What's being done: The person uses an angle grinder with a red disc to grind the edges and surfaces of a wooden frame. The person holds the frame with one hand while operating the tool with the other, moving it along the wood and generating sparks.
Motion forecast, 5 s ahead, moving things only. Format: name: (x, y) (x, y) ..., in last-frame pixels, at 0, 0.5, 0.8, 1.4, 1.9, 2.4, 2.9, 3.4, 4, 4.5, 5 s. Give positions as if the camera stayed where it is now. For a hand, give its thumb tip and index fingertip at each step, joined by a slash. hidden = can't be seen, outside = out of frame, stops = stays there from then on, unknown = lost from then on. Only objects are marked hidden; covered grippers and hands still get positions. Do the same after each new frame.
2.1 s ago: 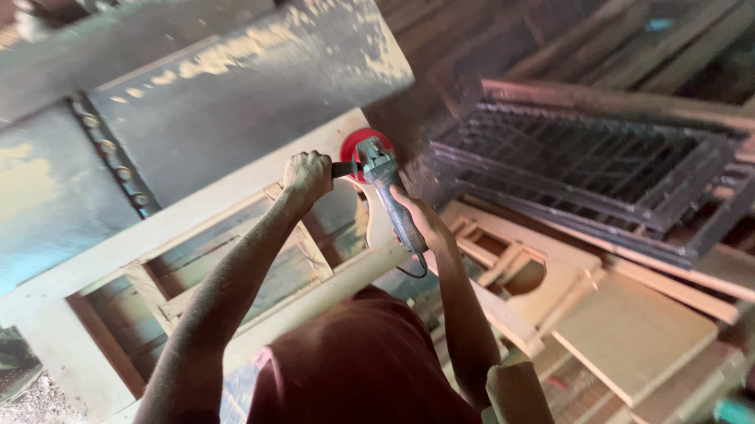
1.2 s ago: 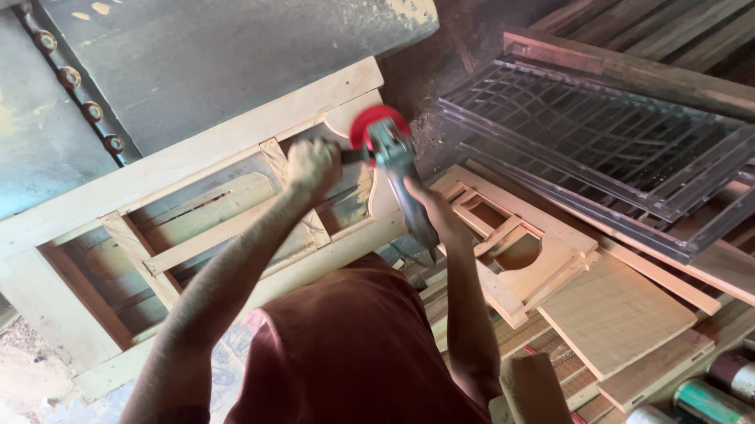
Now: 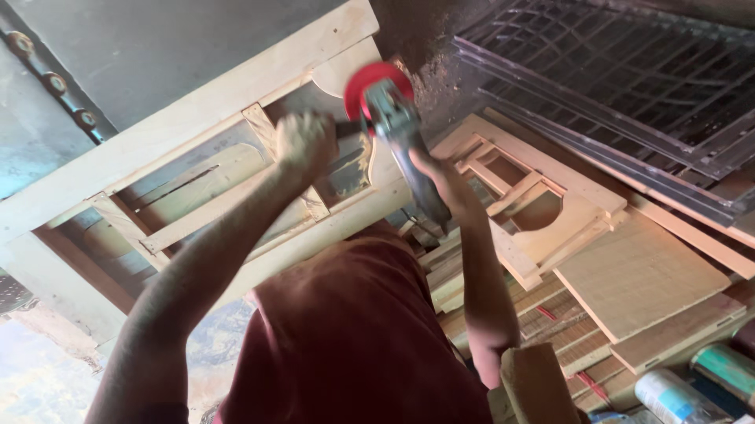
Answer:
angle grinder with red disc: (399, 130) (426, 134) (454, 217) (413, 231) (416, 233) (460, 218) (405, 245) (319, 274) (215, 346) (180, 372) (167, 371)
left hand: (325, 134)/(321, 135) (354, 132)/(349, 133) (393, 209)/(389, 206) (351, 239)/(348, 238) (358, 238)/(358, 235) (400, 231)/(398, 226) (349, 269)/(347, 267) (285, 310)/(285, 312) (230, 372)/(231, 373) (209, 386)/(212, 389) (199, 381)/(204, 386)
right hand: (416, 154)/(408, 169) (444, 157)/(433, 182) (469, 239)/(454, 250) (429, 253)/(423, 265) (436, 250)/(426, 247) (479, 237)/(472, 244) (424, 263)/(425, 272) (337, 288)/(351, 287) (210, 365)/(243, 352) (168, 390)/(201, 382) (153, 390)/(182, 381)

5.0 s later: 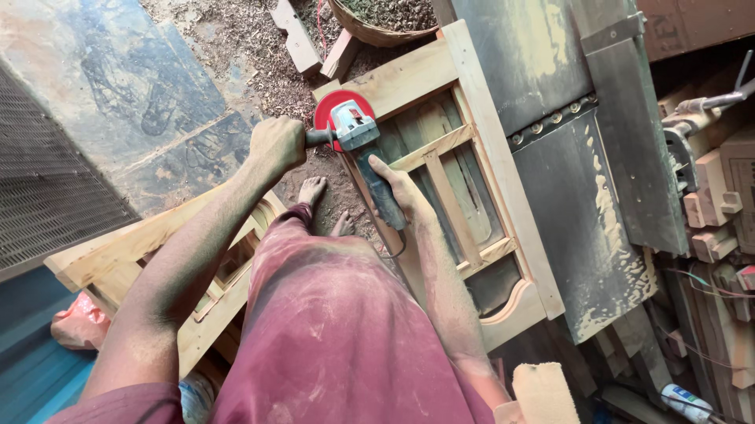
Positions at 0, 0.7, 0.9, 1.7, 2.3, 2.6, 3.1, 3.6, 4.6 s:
angle grinder with red disc: (360, 143) (384, 143) (382, 153) (409, 154) (386, 168) (473, 115) (389, 174) (534, 139) (534, 141)
left hand: (299, 143)/(290, 146) (325, 145)/(314, 143) (328, 161)/(314, 160) (343, 159)/(338, 158) (338, 188)/(336, 171) (405, 137)/(401, 130) (341, 196)/(334, 190) (460, 138)/(461, 139) (440, 112)/(438, 112)
right hand: (374, 158)/(374, 189) (394, 162)/(390, 192) (393, 173)/(386, 190) (421, 181)/(415, 195) (409, 183)/(415, 189) (488, 137)/(487, 155) (415, 193)/(422, 195) (545, 160)/(530, 176) (557, 142)/(529, 167)

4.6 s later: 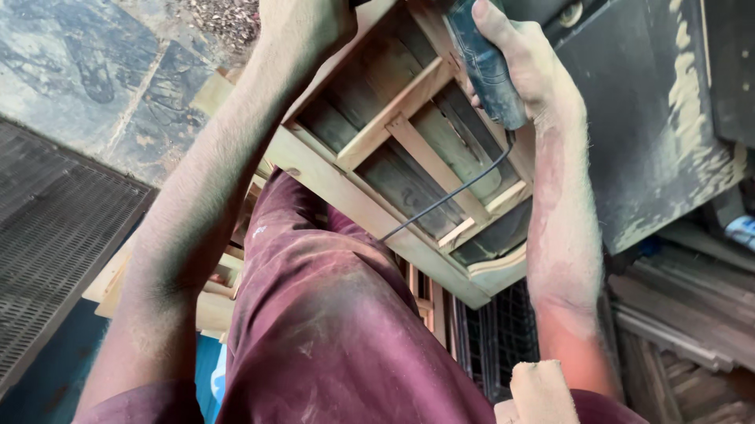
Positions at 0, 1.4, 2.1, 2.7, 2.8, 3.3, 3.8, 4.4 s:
angle grinder with red disc: (470, 24) (466, 66) (461, 62) (459, 57) (461, 60) (473, 90) (467, 53) (481, 98)
left hand: (336, 24)/(334, 25) (380, 23)/(377, 18) (378, 1)/outside (389, 7)/outside (389, 8)/outside (408, 23)/(405, 20) outside (420, 34)/(412, 33)
right hand: (489, 12)/(472, 65) (463, 118)/(450, 134) (445, 104)/(431, 123) (443, 98)/(429, 114) (445, 104)/(430, 116) (458, 125)/(441, 139) (451, 95)/(436, 112) (466, 131)/(449, 145)

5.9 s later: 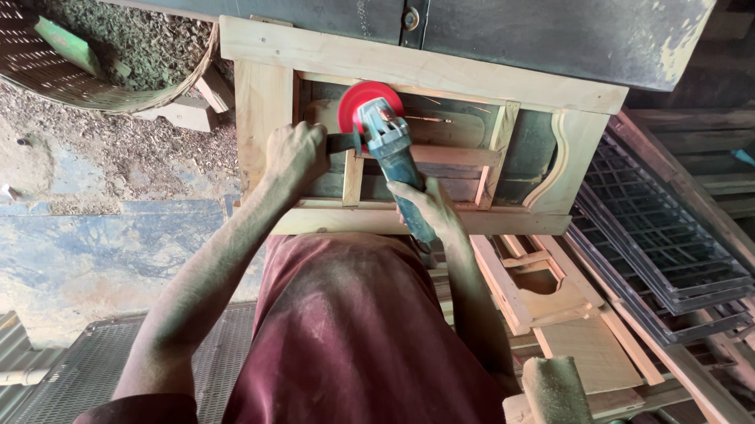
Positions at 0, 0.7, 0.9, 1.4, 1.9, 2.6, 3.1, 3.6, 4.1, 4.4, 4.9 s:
angle grinder with red disc: (389, 141) (386, 139) (363, 133) (364, 174) (367, 169) (377, 200) (379, 200) (401, 203) (400, 204) (398, 198) (466, 200)
left hand: (315, 143)/(314, 141) (308, 142)/(310, 138) (283, 137)/(286, 136) (295, 176)/(292, 177) (298, 166)/(294, 161) (310, 192)/(304, 196) (314, 196)/(311, 195) (336, 195)/(333, 196) (335, 197)/(332, 197) (324, 192)/(323, 196) (400, 191)/(396, 192)
right hand: (392, 184)/(395, 194) (389, 184)/(393, 198) (369, 181)/(376, 192) (365, 218)/(371, 223) (368, 216)/(372, 215) (376, 245)/(380, 249) (380, 247)/(383, 247) (397, 245)/(400, 246) (398, 245)/(402, 246) (399, 242)/(403, 240) (466, 242)/(466, 243)

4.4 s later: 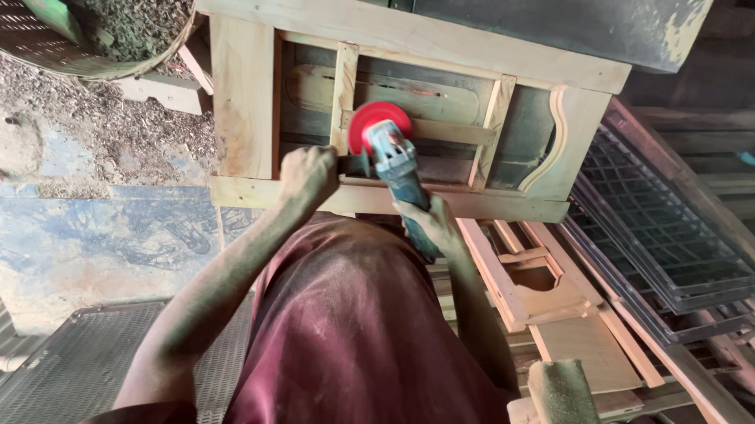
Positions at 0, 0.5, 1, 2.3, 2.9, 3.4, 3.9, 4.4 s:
angle grinder with red disc: (396, 164) (465, 167) (514, 173) (532, 136) (523, 129) (535, 132) (506, 121) (533, 131)
left hand: (323, 158)/(321, 163) (399, 158)/(395, 160) (450, 156)/(445, 158) (471, 117)/(465, 114) (460, 111)/(454, 109) (472, 113)/(468, 111) (440, 109)/(432, 110) (470, 113)/(465, 113)
right hand: (397, 205)/(401, 205) (465, 207)/(465, 211) (515, 212)/(509, 217) (536, 171)/(521, 187) (529, 166)/(514, 177) (537, 166)/(522, 179) (515, 158)/(505, 172) (537, 165)/(525, 180)

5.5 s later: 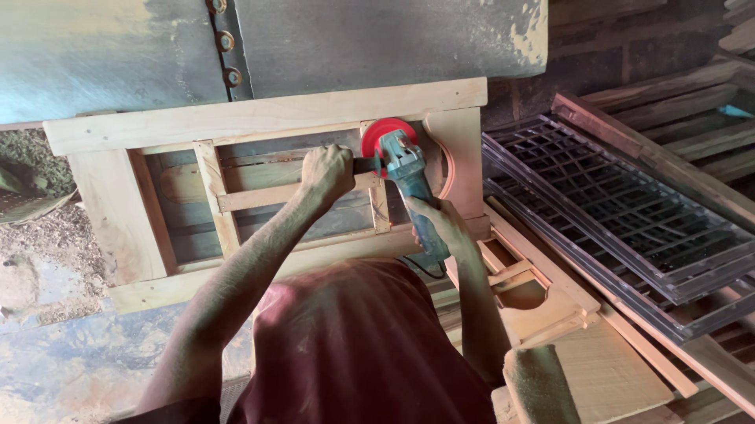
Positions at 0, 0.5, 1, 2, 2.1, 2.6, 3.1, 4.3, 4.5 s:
angle grinder with red disc: (406, 166) (370, 168) (404, 170) (427, 169) (430, 167) (379, 194) (366, 179) (397, 172) (397, 172)
left hand: (343, 165)/(339, 166) (306, 175)/(305, 182) (342, 169)/(341, 173) (422, 279)/(428, 272) (426, 275)/(439, 268) (321, 215)/(306, 200) (307, 194)/(298, 194) (334, 174)/(331, 178) (334, 178)/(330, 182)
right hand: (411, 201)/(414, 219) (379, 204)/(386, 220) (411, 207)/(411, 218) (420, 227)/(418, 219) (419, 223)/(419, 219) (389, 249)/(394, 241) (374, 226)/(380, 227) (403, 218)/(404, 216) (404, 219)/(407, 218)

